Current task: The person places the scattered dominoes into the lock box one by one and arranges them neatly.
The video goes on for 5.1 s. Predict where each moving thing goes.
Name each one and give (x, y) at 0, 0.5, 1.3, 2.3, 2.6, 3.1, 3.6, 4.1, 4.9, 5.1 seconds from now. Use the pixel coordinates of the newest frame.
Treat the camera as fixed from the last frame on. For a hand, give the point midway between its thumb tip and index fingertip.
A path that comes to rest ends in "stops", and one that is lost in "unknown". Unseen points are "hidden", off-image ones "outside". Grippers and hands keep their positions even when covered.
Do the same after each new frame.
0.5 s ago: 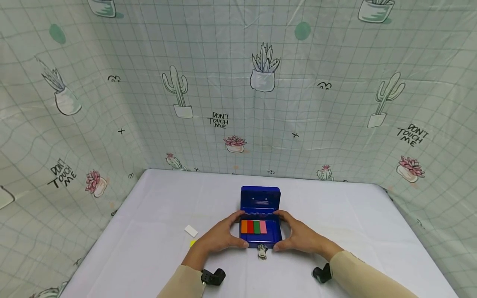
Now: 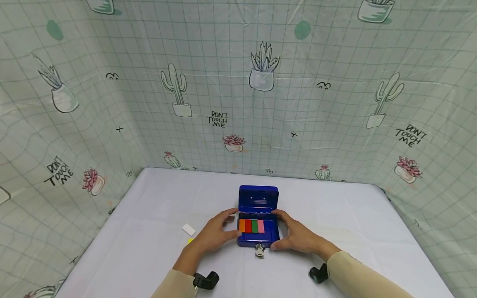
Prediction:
yellow domino: (190, 241) (190, 241) (190, 241) (187, 241) (188, 241) (189, 239) (198, 232) (227, 222) (266, 224) (268, 224)
left hand: (242, 219) (214, 215) (198, 235) (189, 242) (189, 241) (190, 240) (201, 231) (229, 222) (267, 222) (269, 222)

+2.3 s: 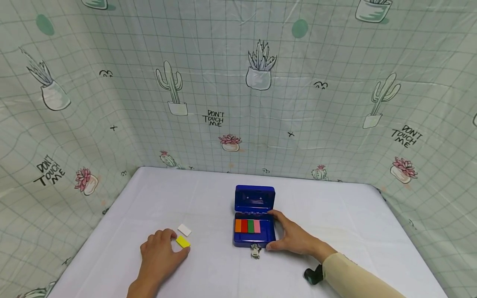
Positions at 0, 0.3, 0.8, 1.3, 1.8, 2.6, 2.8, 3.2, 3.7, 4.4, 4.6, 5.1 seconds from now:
yellow domino: (183, 242) (183, 242) (184, 240) (194, 232) (223, 223) (263, 224) stops
left hand: (185, 242) (185, 242) (186, 240) (197, 231) (225, 222) (264, 222) (265, 222) (265, 223) (265, 224) (264, 225) (263, 224) (263, 220)

